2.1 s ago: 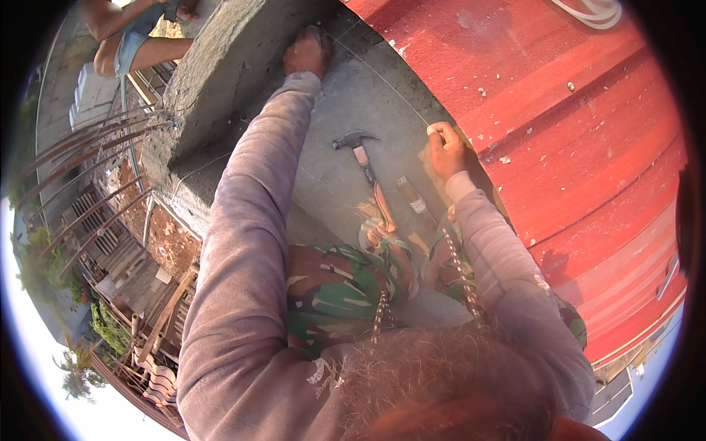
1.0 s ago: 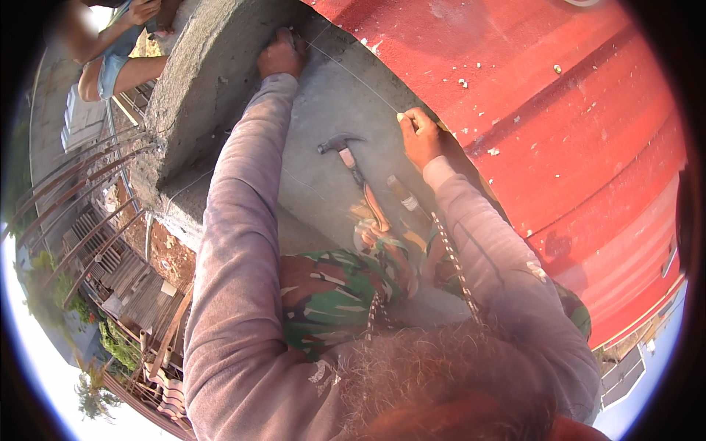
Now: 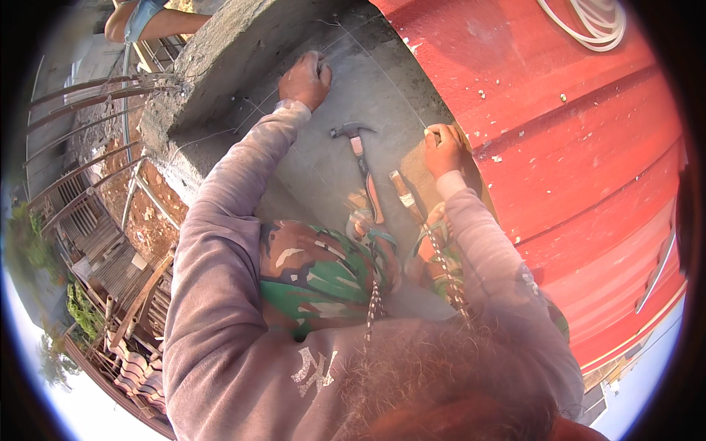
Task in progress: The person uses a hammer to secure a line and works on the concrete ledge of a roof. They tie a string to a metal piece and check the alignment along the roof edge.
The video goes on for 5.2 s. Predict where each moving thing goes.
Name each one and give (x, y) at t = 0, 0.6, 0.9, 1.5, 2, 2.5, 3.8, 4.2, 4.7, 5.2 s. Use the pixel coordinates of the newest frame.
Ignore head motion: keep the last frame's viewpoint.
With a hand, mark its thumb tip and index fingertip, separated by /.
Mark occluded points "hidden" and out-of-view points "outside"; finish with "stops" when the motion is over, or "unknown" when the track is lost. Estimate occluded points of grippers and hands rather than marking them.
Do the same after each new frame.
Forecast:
claw hammer: (362, 161) (362, 161) (366, 153) (394, 175) (410, 201) (439, 280) (446, 302) (424, 325) (449, 328) (457, 373)
flat stick string winder: (405, 194) (405, 194) (405, 194) (403, 203) (423, 252) (432, 341) (424, 375) (430, 396) (451, 418) outside
thin white string line: (384, 73) (301, 147) (310, 149) (308, 162) (348, 180) (349, 216) (364, 288) (365, 332) (385, 345) (406, 407)
left hand: (327, 68)/(320, 58) (260, 111)/(255, 111) (281, 116)/(278, 123) (286, 147)/(283, 145) (336, 161)/(324, 164) (428, 298)/(438, 291) (415, 351)/(421, 341) (446, 373)/(451, 364) (461, 398)/(464, 390) (477, 432)/(479, 426)
right hand: (428, 134)/(432, 131) (370, 197)/(375, 183) (371, 192)/(379, 176) (400, 198)/(413, 181) (414, 235)/(424, 219) (436, 321)/(440, 304) (446, 322)/(461, 314) (424, 340)/(428, 333) (442, 339)/(445, 337) (447, 386)/(452, 370)

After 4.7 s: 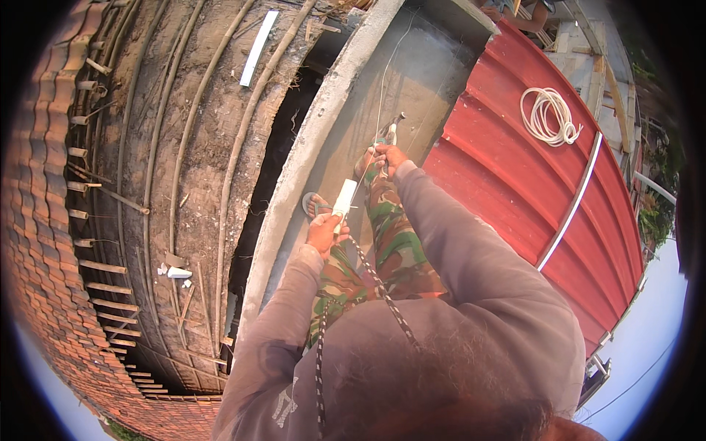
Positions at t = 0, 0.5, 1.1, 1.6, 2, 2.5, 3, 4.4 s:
claw hammer: (392, 136) (372, 169) (355, 181) hidden hidden hidden (272, 322) (264, 382)
flat stick string winder: (343, 203) (333, 261) (328, 313) (313, 370) (286, 390) (266, 399) (260, 407) (246, 417)
thin white string line: (383, 88) (321, 154) (353, 178) (311, 276) (283, 325) (276, 356) (273, 379) (262, 406)
left hand: (339, 216)/(341, 216) (328, 277)/(330, 273) (322, 325)/(330, 320) (297, 378)/(301, 372) (277, 399)/(279, 393) (269, 411)/(269, 405) (258, 418)/(259, 413) (240, 423)/(242, 419)
right hand: (376, 144)/(376, 146) (356, 175)/(355, 178) (343, 185)/(348, 188) (326, 187)/(329, 189) (291, 226)/(294, 232) (278, 245)/(282, 252) (269, 320)/(271, 327) (262, 380)/(264, 384)

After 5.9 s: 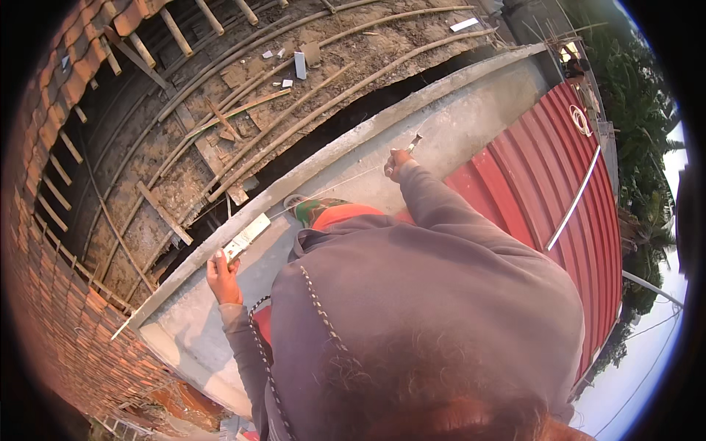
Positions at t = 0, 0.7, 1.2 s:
claw hammer: (408, 150) (423, 195) (439, 190)
flat stick string winder: (244, 238) (286, 211) (449, 167)
thin white string line: (351, 179) (448, 151) hidden
left hand: (215, 241)/(222, 240) (258, 208)/(258, 206) (440, 151)/(435, 144)
right hand: (396, 147)/(397, 150) (411, 195)/(407, 198) (437, 205)/(435, 207)

